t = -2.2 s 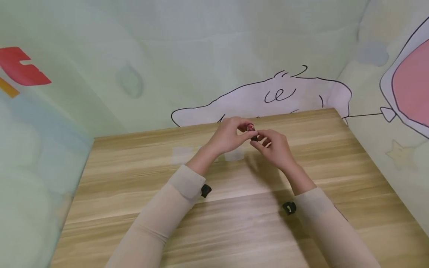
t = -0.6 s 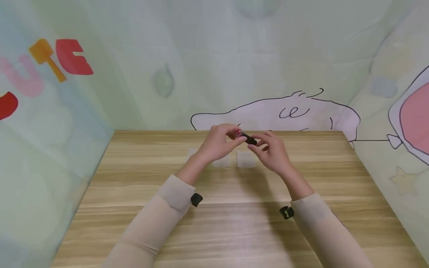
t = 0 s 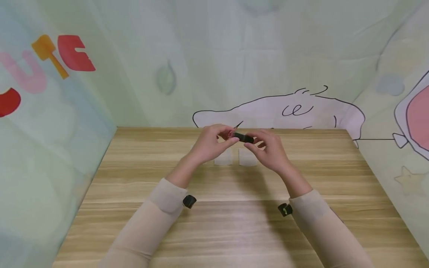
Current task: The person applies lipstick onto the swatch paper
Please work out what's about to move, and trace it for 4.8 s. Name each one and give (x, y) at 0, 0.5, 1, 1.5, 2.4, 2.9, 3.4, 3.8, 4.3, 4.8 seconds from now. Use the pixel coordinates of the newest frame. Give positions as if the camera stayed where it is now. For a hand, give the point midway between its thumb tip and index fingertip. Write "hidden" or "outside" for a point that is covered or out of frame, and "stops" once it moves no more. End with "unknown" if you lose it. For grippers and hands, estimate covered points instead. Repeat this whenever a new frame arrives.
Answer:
black lipstick tube with red bullet: (248, 139) (244, 140) (238, 141) (230, 143) (221, 148) (220, 147) (221, 147) (220, 148) stops
black lipstick cap with pink top: (235, 135) (231, 138) (224, 140) (217, 143) (208, 149) (207, 148) (208, 148) (207, 149) (206, 150) (205, 152)
left hand: (230, 138) (223, 140) (217, 143) (209, 145) (201, 150) (206, 151) (207, 151) (205, 151) (203, 153) (200, 153)
right hand: (236, 140) (232, 141) (227, 142) (221, 144) (208, 151) stops

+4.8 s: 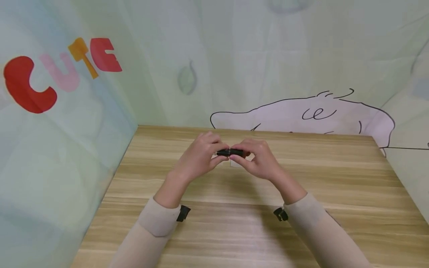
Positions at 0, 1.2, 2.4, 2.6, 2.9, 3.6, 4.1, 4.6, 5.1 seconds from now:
black lipstick tube with red bullet: (237, 153) (244, 145) (244, 145) (244, 145) (245, 145) stops
black lipstick cap with pink top: (223, 153) (196, 148) (183, 147) (183, 148) (183, 150) (183, 153) stops
left hand: (217, 153) (194, 150) (181, 147) (181, 149) (181, 150) (180, 153) stops
right hand: (224, 153) (235, 147) (234, 147) (234, 147) (235, 147) (237, 148) stops

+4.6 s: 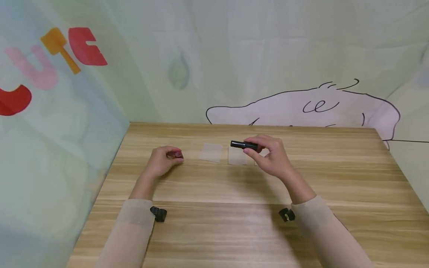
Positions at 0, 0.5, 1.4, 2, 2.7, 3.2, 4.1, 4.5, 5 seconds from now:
left hand: (175, 155) (176, 154) (192, 140) (211, 143) (224, 144) (228, 145) (229, 147) stops

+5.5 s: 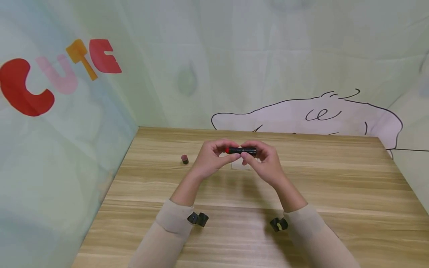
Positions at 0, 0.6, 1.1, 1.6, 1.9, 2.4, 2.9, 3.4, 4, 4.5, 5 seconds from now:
black lipstick tube with red bullet: (242, 150) (244, 149) (246, 149) (247, 150) (247, 150) (247, 151) (248, 151) (246, 151) (238, 150) (230, 149) (225, 148)
left hand: (231, 151) (212, 141) (206, 144) (205, 147) (205, 150) (203, 154) (203, 155) stops
right hand: (233, 151) (236, 149) (238, 149) (239, 149) (239, 149) (239, 150) (239, 151) (238, 151) (228, 151) (220, 150) (215, 150)

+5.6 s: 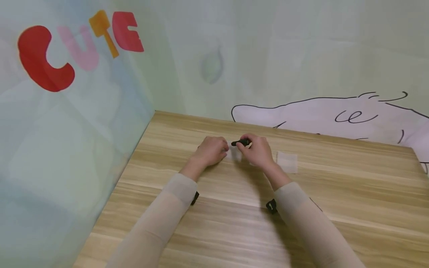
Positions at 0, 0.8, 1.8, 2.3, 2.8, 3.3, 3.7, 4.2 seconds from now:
black lipstick tube with red bullet: (241, 142) (240, 142) (240, 148) (239, 151) (247, 141) (261, 138) (273, 137) (286, 139)
left hand: (219, 151) (220, 152) (219, 152) (219, 151) (219, 151) (222, 146) (235, 149) (244, 154)
right hand: (230, 143) (230, 142) (230, 148) (228, 151) (237, 141) (250, 138) (262, 136) (275, 137)

